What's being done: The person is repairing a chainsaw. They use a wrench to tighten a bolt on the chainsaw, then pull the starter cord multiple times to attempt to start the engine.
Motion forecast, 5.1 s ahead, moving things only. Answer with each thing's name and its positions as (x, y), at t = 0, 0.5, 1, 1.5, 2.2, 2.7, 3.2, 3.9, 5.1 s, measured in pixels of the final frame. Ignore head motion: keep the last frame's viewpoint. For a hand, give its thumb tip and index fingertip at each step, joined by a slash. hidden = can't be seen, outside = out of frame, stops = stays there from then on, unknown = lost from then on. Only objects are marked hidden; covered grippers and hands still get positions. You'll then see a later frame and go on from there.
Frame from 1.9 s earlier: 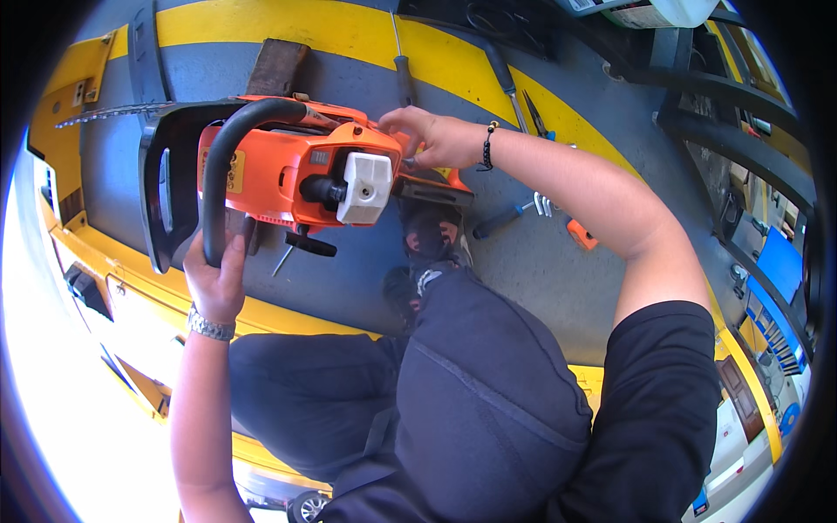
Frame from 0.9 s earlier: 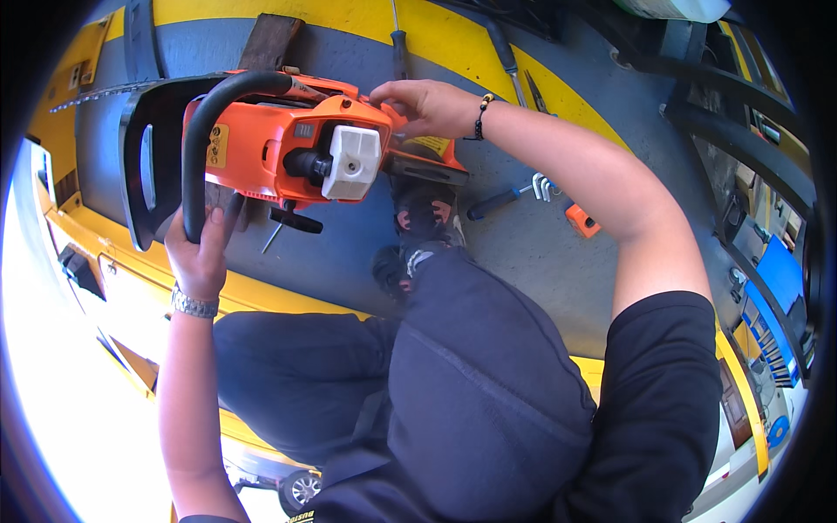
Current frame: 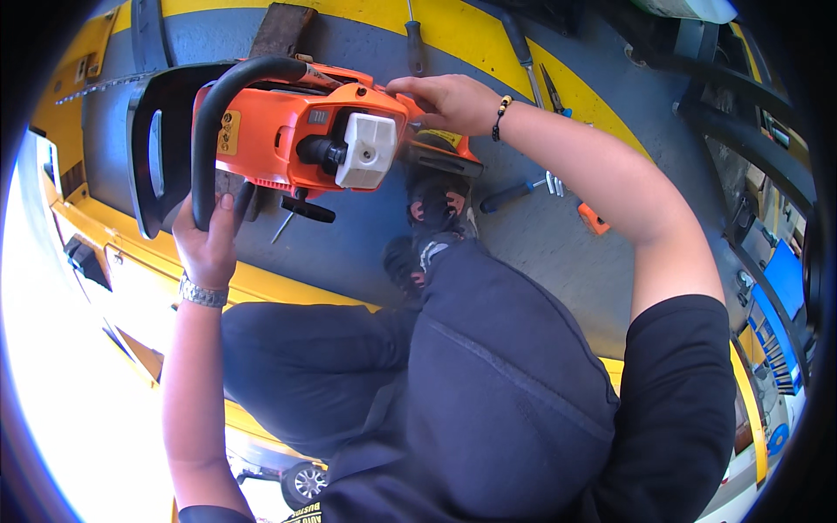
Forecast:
left hand: (223, 196)/(223, 205) (224, 191)/(223, 200) (224, 190)/(224, 201) (226, 186)/(227, 200) (226, 179)/(227, 199) (222, 176)/(226, 191) stops
right hand: (417, 126)/(387, 89) (417, 123)/(386, 87) (420, 131)/(403, 87) (407, 127)/(424, 131) (401, 114)/(411, 127) (394, 109)/(405, 118) (391, 107)/(404, 115) stops

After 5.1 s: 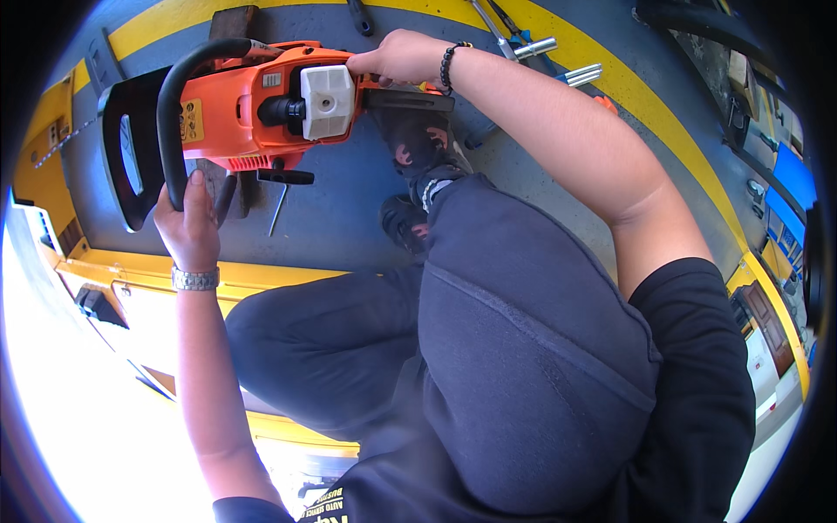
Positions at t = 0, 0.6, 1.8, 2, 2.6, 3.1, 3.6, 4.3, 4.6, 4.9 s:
orange chainsaw: (245, 111) (248, 106) (249, 107) (248, 107) (249, 105) (248, 108) (248, 107) (248, 113) (264, 104) (268, 69)
black starter cord handle: (285, 177) (285, 177) (285, 177) (285, 177) (285, 177) (285, 177) (285, 177) (285, 177) (304, 159) (342, 195)
left hand: (195, 168)/(200, 189) (197, 166)/(202, 188) (197, 166)/(203, 190) (196, 165)/(203, 189) (194, 164)/(203, 189) (192, 166)/(201, 191) (192, 164)/(201, 189) (225, 157)/(225, 168) (248, 136)/(243, 149) (246, 108)/(247, 120)
right hand: (345, 69)/(371, 75) (345, 66)/(362, 74) (348, 65)/(369, 74) (349, 66)/(370, 73) (347, 66)/(368, 74) (343, 65)/(370, 76) (345, 65)/(367, 74) (341, 235)/(322, 162) (290, 176)/(305, 150) (288, 155)/(307, 150)

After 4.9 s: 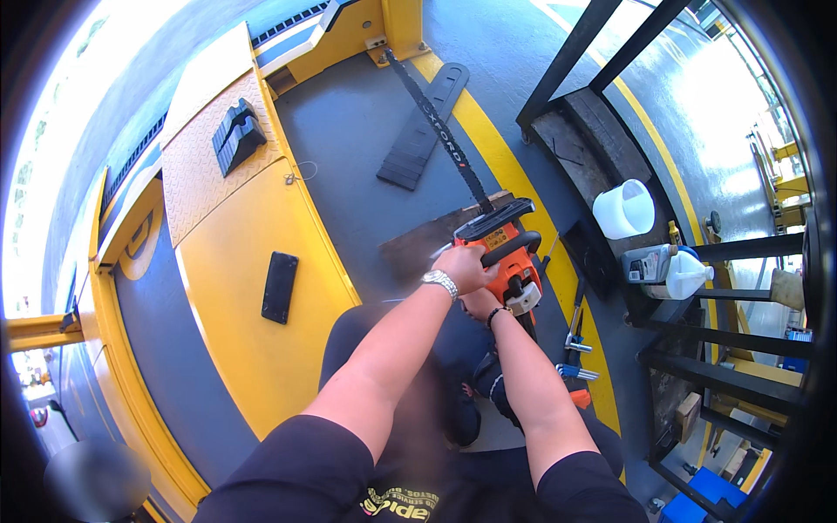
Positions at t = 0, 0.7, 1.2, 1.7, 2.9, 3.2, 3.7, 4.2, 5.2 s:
orange chainsaw: (504, 261) (485, 268) (489, 267) (475, 261) (488, 265) stops
black starter cord handle: (466, 334) (528, 442) (453, 294) (593, 431) (496, 332) (504, 337) (468, 303) stops
left hand: (495, 267)/(476, 265) (481, 256)/(458, 252) (484, 264)/(459, 261) (478, 286)/(458, 281) (477, 272)/(454, 265) (392, 300)/(388, 291) (374, 301)/(367, 298) (418, 274)/(415, 244) (427, 266)/(424, 252)
right hand: (451, 292)/(456, 300) (514, 453)/(518, 432) (443, 296)/(449, 296) (549, 419)/(553, 422) (494, 359)/(499, 338) (499, 358)/(502, 339) (498, 338)/(502, 336) (514, 310)/(514, 283) (508, 304)/(510, 282)

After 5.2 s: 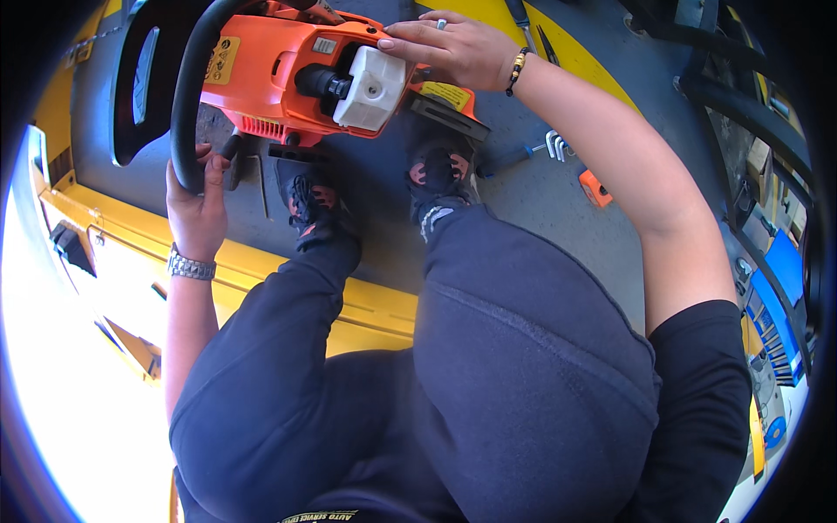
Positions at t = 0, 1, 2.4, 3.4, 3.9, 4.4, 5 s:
left hand: (215, 160)/(204, 144) (225, 167)/(215, 153) (225, 170)/(218, 156) (223, 170)/(215, 157) (226, 170)/(221, 162) (229, 169)/(220, 161) (223, 170)/(215, 157)

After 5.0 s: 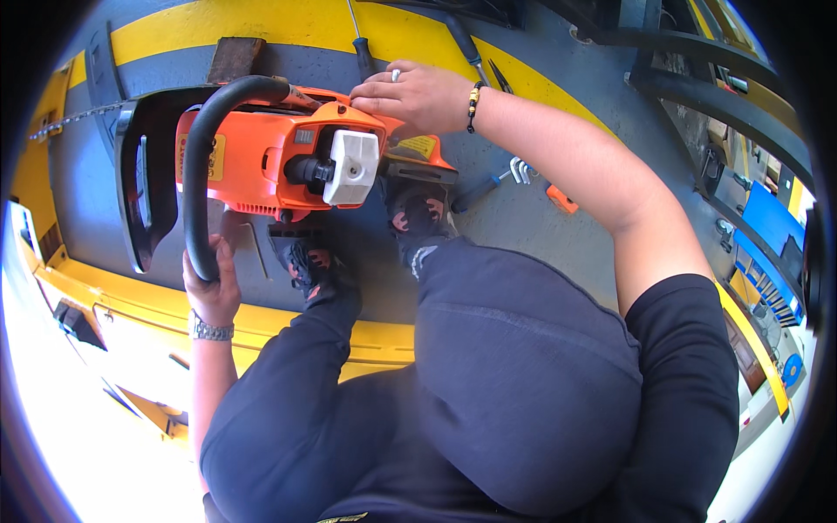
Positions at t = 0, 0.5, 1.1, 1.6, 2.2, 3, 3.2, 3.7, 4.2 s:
orange chainsaw: (271, 157) (270, 160) (269, 159) (266, 158) (274, 159) (286, 161) (288, 159) (285, 161) (279, 166)
left hand: (224, 248)/(214, 236) (222, 247)/(214, 238) (221, 246)/(213, 237) (220, 245)/(213, 236) (226, 245)/(216, 240) (232, 249)/(225, 241) (231, 249)/(226, 239) (235, 249)/(229, 250) (236, 252)/(225, 251)

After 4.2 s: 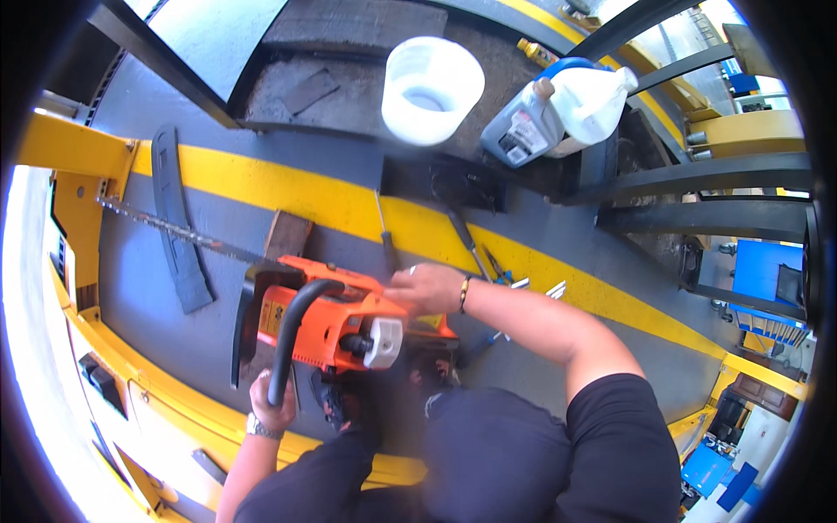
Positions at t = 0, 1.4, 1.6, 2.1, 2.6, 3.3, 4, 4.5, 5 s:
orange chainsaw: (327, 326) (335, 321) (330, 315) (336, 317) (329, 308) stops
left hand: (286, 383)/(278, 380) (299, 380)/(296, 379) (298, 369)/(293, 369) (310, 328)/(296, 325) (299, 341)/(291, 340) (293, 348)/(286, 355) (291, 352)/(285, 359) (294, 350)/(289, 355) (300, 354)/(293, 356)
right hand: (407, 313)/(385, 293) (421, 311)/(397, 289) (446, 316)/(429, 283) (564, 462)/(567, 455) (430, 352)/(419, 342) (414, 305)/(416, 288) (411, 302)/(409, 290) (411, 305)/(409, 289) (426, 304)/(425, 290)

